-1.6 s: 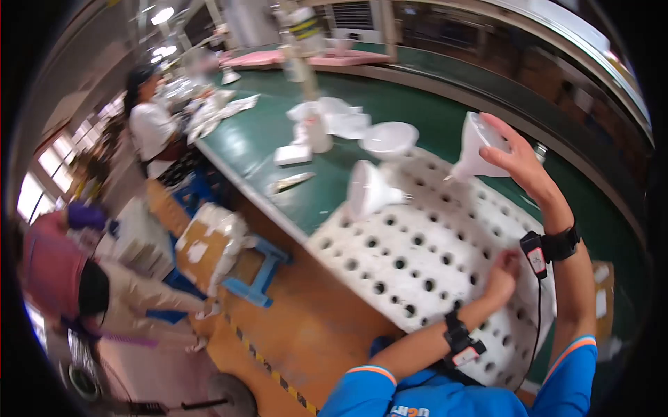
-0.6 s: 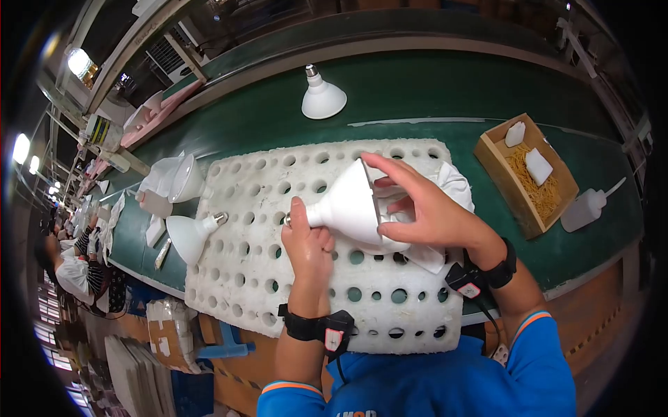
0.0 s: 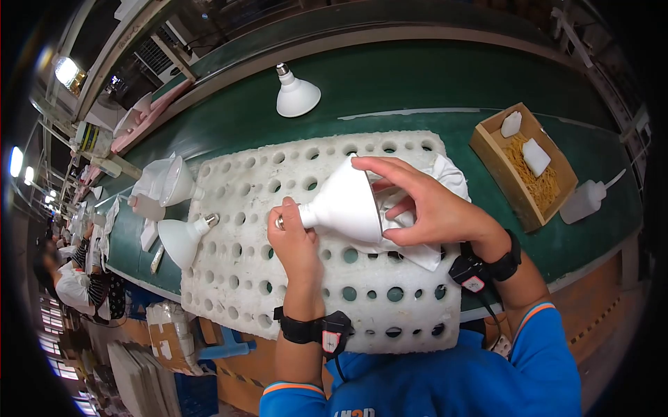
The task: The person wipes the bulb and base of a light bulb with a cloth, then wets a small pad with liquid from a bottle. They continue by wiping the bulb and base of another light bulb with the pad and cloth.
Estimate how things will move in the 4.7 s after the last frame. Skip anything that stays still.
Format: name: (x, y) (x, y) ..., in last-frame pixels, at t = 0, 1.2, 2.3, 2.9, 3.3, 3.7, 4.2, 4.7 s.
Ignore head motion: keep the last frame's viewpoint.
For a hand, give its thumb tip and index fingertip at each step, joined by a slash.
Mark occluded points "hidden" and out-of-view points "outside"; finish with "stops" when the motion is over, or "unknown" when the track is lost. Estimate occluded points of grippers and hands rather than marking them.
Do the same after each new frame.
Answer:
white reflector light bulb: (341, 205) (343, 214) (342, 216) (343, 218) (344, 218) (346, 217) (351, 222) (356, 224)
right hand: (392, 235)/(358, 164) (424, 141)/(378, 138) (392, 180)/(379, 137) (390, 250)/(360, 176) (387, 253)/(345, 177) (388, 249)/(349, 182) (395, 249)/(354, 181) (402, 230)/(363, 190)

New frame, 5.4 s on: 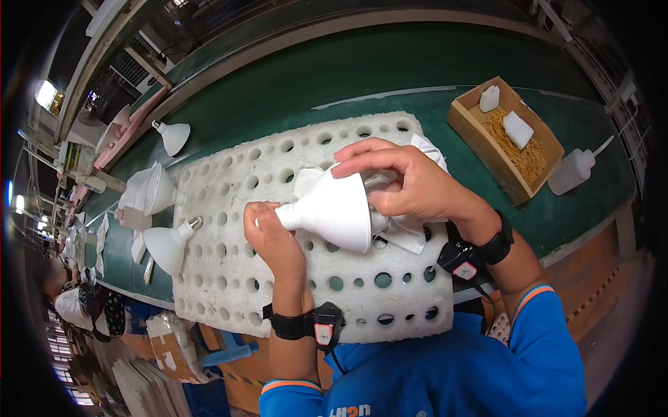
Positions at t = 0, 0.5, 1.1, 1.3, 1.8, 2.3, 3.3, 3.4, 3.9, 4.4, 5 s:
white reflector light bulb: (332, 211) (335, 211) (331, 213) (335, 215) (333, 214) (324, 215) (319, 206) (317, 208) (326, 209) (317, 208) (323, 210)
left hand: (262, 204)/(275, 209) (263, 204)/(275, 209) (261, 205)/(274, 209) (263, 206)/(275, 210) (259, 204)/(275, 210) (260, 204)/(274, 207) (248, 203)/(263, 205) (249, 203)/(264, 206) (255, 206)/(267, 207) stops
right hand: (371, 205)/(339, 176) (380, 202)/(337, 157) (372, 208)/(333, 170) (374, 201)/(338, 168) (372, 200)/(336, 174) (366, 245)/(325, 165) (365, 232)/(326, 159) (364, 235)/(323, 164) (371, 228)/(331, 169) (360, 237)/(321, 183) (368, 233)/(324, 169)

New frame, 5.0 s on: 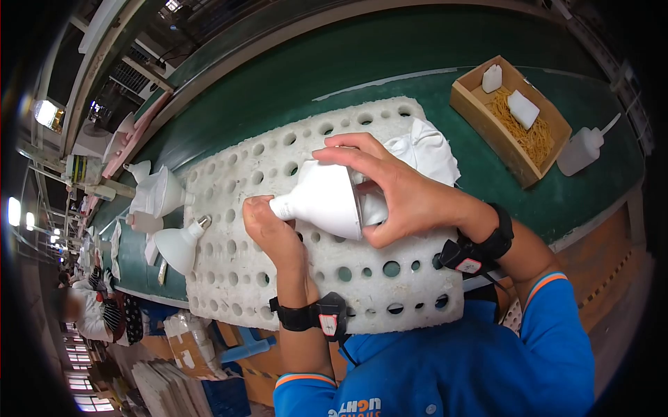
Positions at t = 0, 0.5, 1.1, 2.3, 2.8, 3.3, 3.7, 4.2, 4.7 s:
left hand: (258, 200)/(270, 201) (257, 201)/(272, 202) (256, 199)/(272, 203) (254, 198)/(267, 200) (256, 200)/(267, 200) (256, 203)/(269, 203) (247, 209)/(262, 201) (252, 203)/(267, 203) (254, 206)/(269, 204)
right hand: (370, 222)/(320, 160) (375, 200)/(330, 162) (366, 210)/(331, 174) (365, 215)/(320, 170) (369, 229)/(319, 159) (375, 199)/(330, 168) (369, 223)/(323, 156) (363, 192)/(332, 179) (369, 186)/(332, 157)

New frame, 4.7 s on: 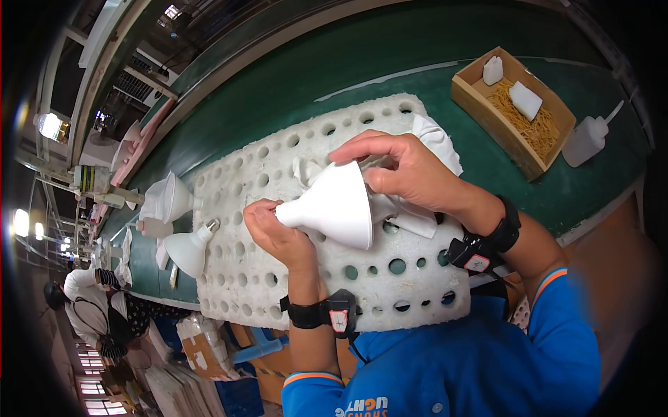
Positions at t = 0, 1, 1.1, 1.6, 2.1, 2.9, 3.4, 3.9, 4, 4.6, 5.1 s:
white reflector light bulb: (334, 206) (323, 208) (323, 208) (337, 208) (322, 208) (323, 207) (330, 210) (311, 185) (314, 187) (322, 199) (276, 175)
white cloth: (434, 146) (434, 146) (434, 146) (434, 146) (434, 146) (434, 146) (434, 146) (388, 191) (386, 171) (336, 187) (275, 151)
left hand: (258, 208)/(273, 206) (263, 202)/(277, 202) (263, 202)/(277, 202) (263, 203)/(282, 204) (259, 205)/(272, 203) (258, 203)/(274, 205) (260, 203)/(274, 206) (259, 203)/(276, 206) (262, 203)/(278, 206) (275, 200)/(292, 182) (269, 205)/(282, 198)
right hand: (369, 185)/(332, 158) (369, 227)/(323, 164) (368, 226)/(324, 165) (369, 174)/(339, 150) (363, 235)/(321, 168) (362, 227)/(321, 177) (365, 193)/(329, 172) (405, 198)/(378, 175) (417, 161)/(393, 151) (279, 144)/(292, 152) (320, 104)/(278, 45)

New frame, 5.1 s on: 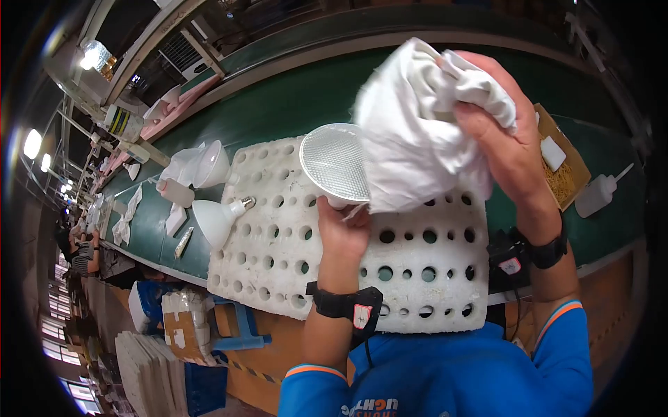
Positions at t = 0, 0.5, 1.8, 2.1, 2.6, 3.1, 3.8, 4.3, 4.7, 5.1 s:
white reflector light bulb: (338, 167) (340, 186) (414, 217) (392, 184) (403, 189) (400, 196) (397, 176) (397, 177) (399, 175) (390, 167)
white cloth: (423, 130) (432, 204) (463, 223) stops
small white sponge pad: (552, 153) (552, 153) (552, 153) (552, 153) (552, 153) (552, 153) (552, 153) (553, 151) (554, 145) (399, 182)
left hand: (323, 193)/(339, 188) (380, 207)/(369, 191) (361, 189)/(373, 198) (329, 191)/(342, 191) (333, 188)/(345, 194) (332, 183)/(347, 195) (343, 194)/(342, 189) (337, 196)/(338, 193) (347, 200)/(342, 202) (356, 201)/(349, 204)
right hand: (459, 111)/(444, 60) (436, 171)/(423, 155) (416, 148)/(405, 152) (433, 193)/(413, 138) (437, 193)/(419, 151) (438, 208)/(423, 171) (450, 221)/(433, 203) (564, 149)/(560, 137) (557, 158)/(557, 139) (408, 213)/(395, 190)

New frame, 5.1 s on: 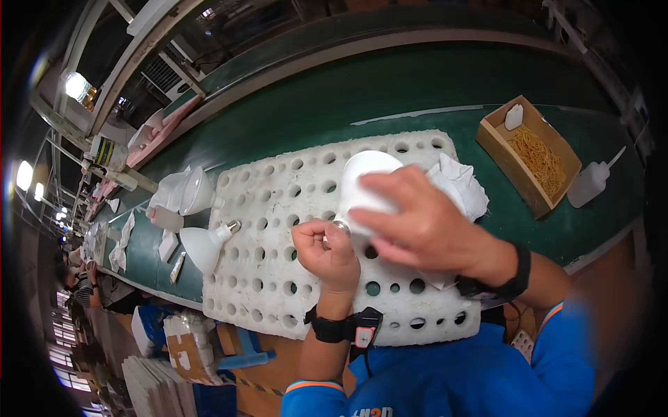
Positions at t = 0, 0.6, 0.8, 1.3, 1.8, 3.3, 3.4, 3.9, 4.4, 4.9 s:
white reflector light bulb: (363, 186) (366, 186) (384, 196) (376, 197) (377, 187) (355, 177) (362, 172) (379, 184) (386, 188) (390, 196)
small white sponge pad: (374, 200) (395, 171) (401, 162) (395, 177) (376, 198) (365, 169) (361, 187) (419, 174) stops
left hand: (330, 225)/(324, 227) (347, 230)/(339, 232) (334, 230)/(333, 228) (346, 231)/(339, 229) (354, 238)/(345, 234) (342, 222)/(337, 220) (347, 221)/(340, 220) (343, 219)/(336, 219) (375, 232)/(362, 227) (329, 217)/(335, 218)
right hand: (384, 233)/(367, 212) (380, 215)/(371, 202) (409, 174)/(400, 159) (404, 205)/(395, 177) (395, 233)/(378, 213) (389, 199)/(367, 179) (379, 218)/(355, 206) (429, 195)/(420, 167) (416, 203)/(402, 184) (430, 200)/(419, 173)

